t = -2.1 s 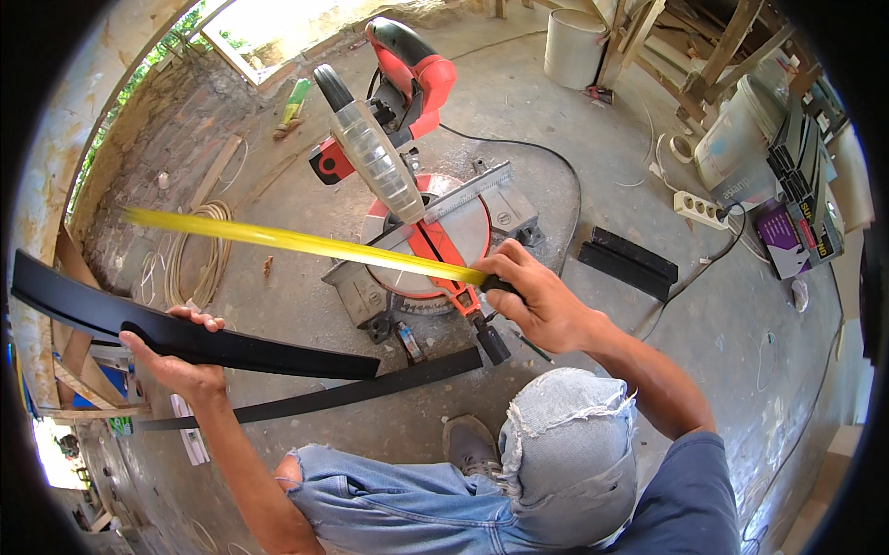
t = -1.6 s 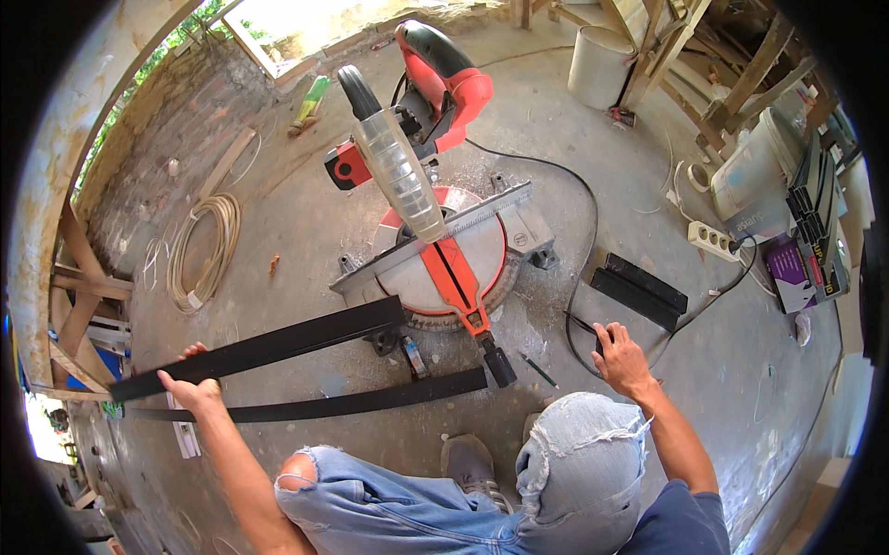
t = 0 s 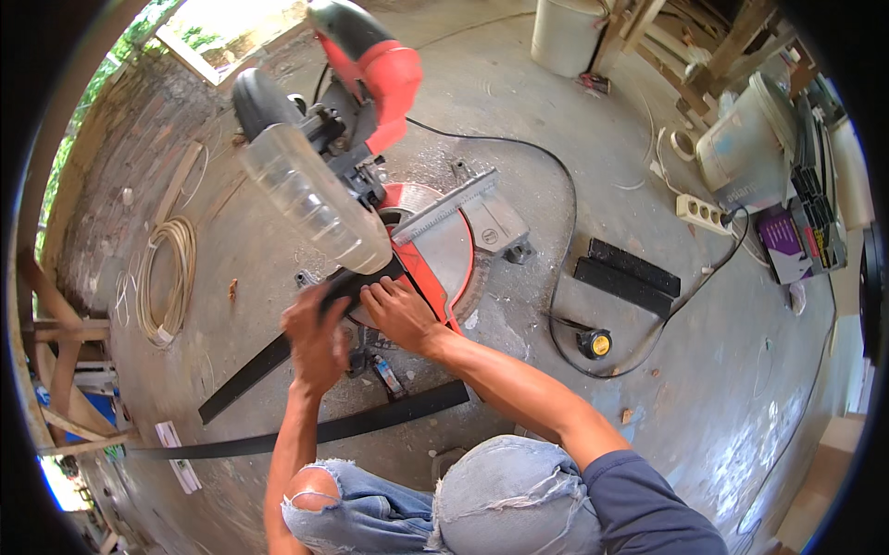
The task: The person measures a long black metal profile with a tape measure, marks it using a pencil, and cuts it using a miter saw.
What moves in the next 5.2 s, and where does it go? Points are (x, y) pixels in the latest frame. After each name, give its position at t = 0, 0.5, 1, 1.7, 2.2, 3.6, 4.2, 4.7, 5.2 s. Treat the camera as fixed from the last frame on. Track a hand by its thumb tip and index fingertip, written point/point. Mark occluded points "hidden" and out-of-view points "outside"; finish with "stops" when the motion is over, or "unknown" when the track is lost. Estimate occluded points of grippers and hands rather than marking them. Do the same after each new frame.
red and black miter saw: (368, 194) (368, 194) (368, 216) (407, 228) (407, 231) (388, 230) (390, 239) stops
left hand: (336, 330)/(326, 302) (377, 301)/(374, 282) (380, 296)/(382, 275) (382, 294)/(388, 274) (382, 292)/(388, 274) (382, 296)/(374, 278) (366, 304)/(364, 286) stops
right hand: (369, 313)/(369, 296) (430, 77)/(426, 22) (406, 103)/(404, 49) (505, 247)/(538, 171) (502, 254)/(537, 177) (454, 117)/(448, 173) (434, 138)/(429, 200) (425, 140)/(428, 191) (432, 141)/(429, 192)

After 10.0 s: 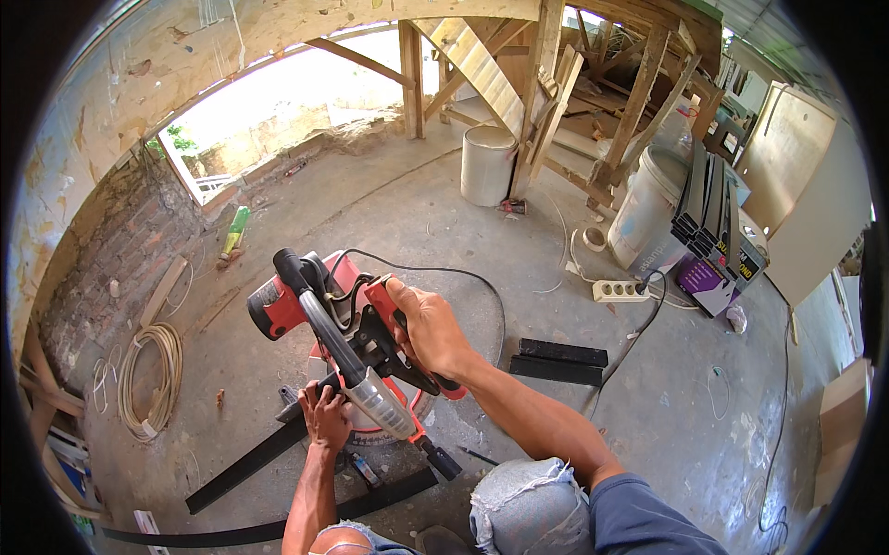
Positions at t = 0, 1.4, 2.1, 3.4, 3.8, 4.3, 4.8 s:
right hand: (395, 279)/(397, 326) (401, 291)/(400, 328) (409, 304)/(409, 342) (417, 317)/(420, 351) (422, 324)/(424, 356) (433, 339)/(425, 365) (419, 327)/(419, 342)

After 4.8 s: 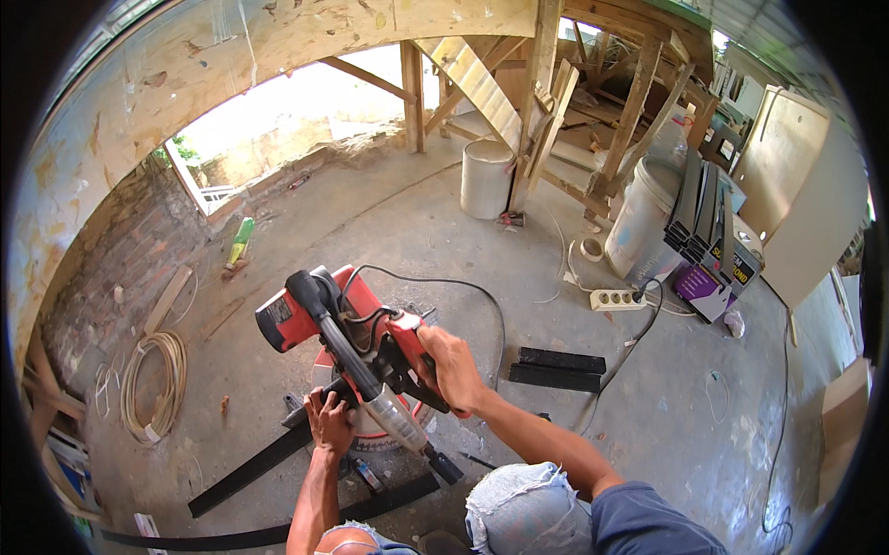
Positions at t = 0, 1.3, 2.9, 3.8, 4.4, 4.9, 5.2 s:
black metal profile: (269, 455) (268, 456) (270, 455) (268, 451) (151, 488) (159, 473) (198, 461)
yellow and black tape measure: (535, 421) (535, 421) (535, 421) (523, 425) (529, 421) (419, 435) (255, 481)
red and black miter saw: (364, 362) (359, 357) (348, 325) (340, 334) stops
left hand: (349, 417)/(345, 405) (347, 420)/(344, 405) (350, 416)/(345, 403) (235, 464)/(241, 463) (120, 474)/(110, 457) (200, 456)/(198, 446) (230, 448)/(242, 441)
right hand: (418, 336)/(419, 351) (389, 288)/(395, 326) (326, 218)/(332, 234) (520, 441)/(519, 421) (517, 441)/(528, 411) (434, 450)/(396, 409) (266, 492)/(252, 426)

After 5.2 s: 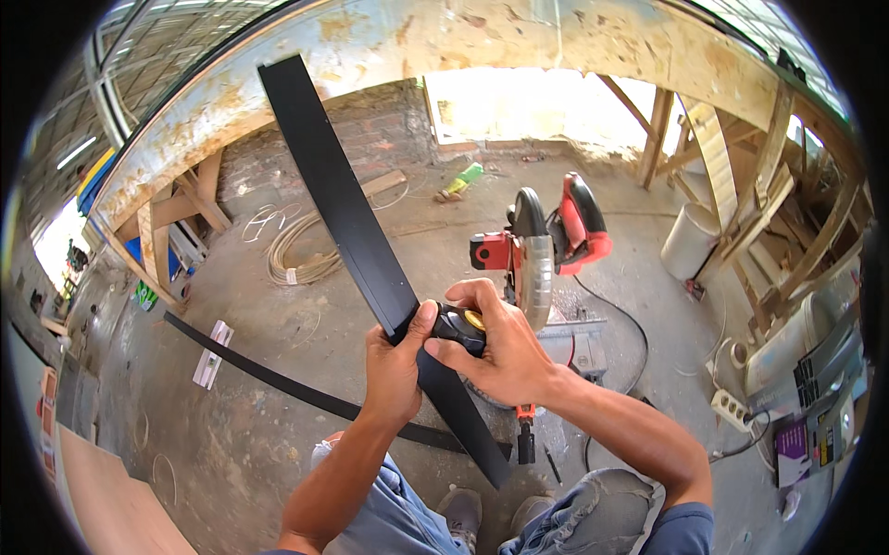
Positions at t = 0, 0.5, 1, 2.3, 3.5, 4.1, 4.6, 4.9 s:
black metal profile: (389, 298) (369, 305) (358, 301) (372, 319) (343, 354) (323, 347) (339, 348) (345, 350)
yellow and black tape measure: (458, 327) (570, 411) (575, 437) (487, 402) (583, 395) (546, 413) stops
left hand: (429, 305)/(437, 308) (412, 310)/(412, 314) (349, 292)/(397, 314) (344, 293)/(399, 308) (252, 303)/(279, 303) (265, 317)/(311, 308) (269, 315)/(313, 306) (267, 309)/(314, 303)
right hand: (434, 351)/(457, 301) (571, 424)/(578, 391) (584, 429)/(581, 419) (503, 403)/(502, 388) (560, 408)/(564, 385) (552, 420)/(542, 413) stops

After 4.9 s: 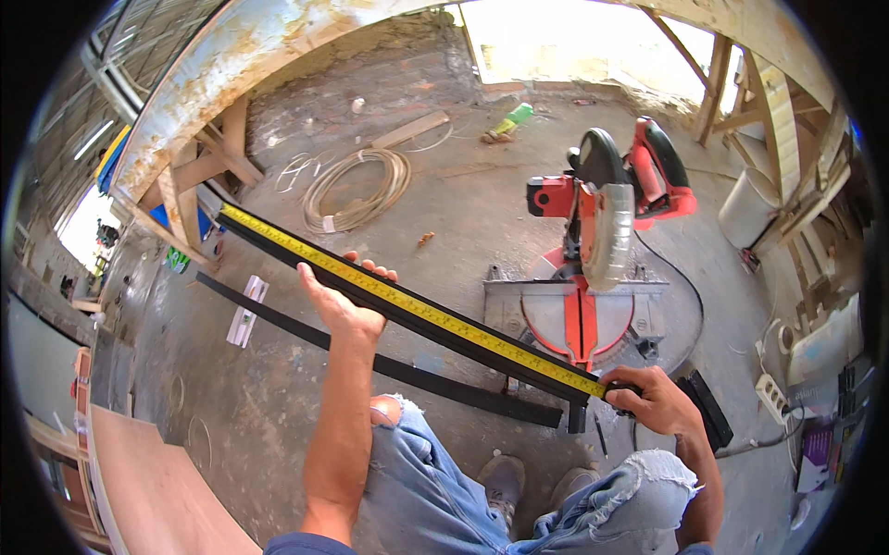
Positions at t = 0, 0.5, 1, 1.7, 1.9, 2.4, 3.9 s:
black metal profile: (389, 308) (403, 321) (386, 314) stops
yellow and black tape measure: (622, 397) (634, 391) (632, 387) (632, 387) (634, 388) stops
left hand: (299, 267)/(352, 257) (298, 248)/(330, 257) (283, 248)/(316, 256) stops
right hand: (612, 398)/(606, 386) (622, 398)/(621, 373) (620, 393)/(622, 366) (619, 394)/(625, 365) (619, 395)/(626, 365) (621, 395)/(626, 365) (627, 394)/(633, 372)

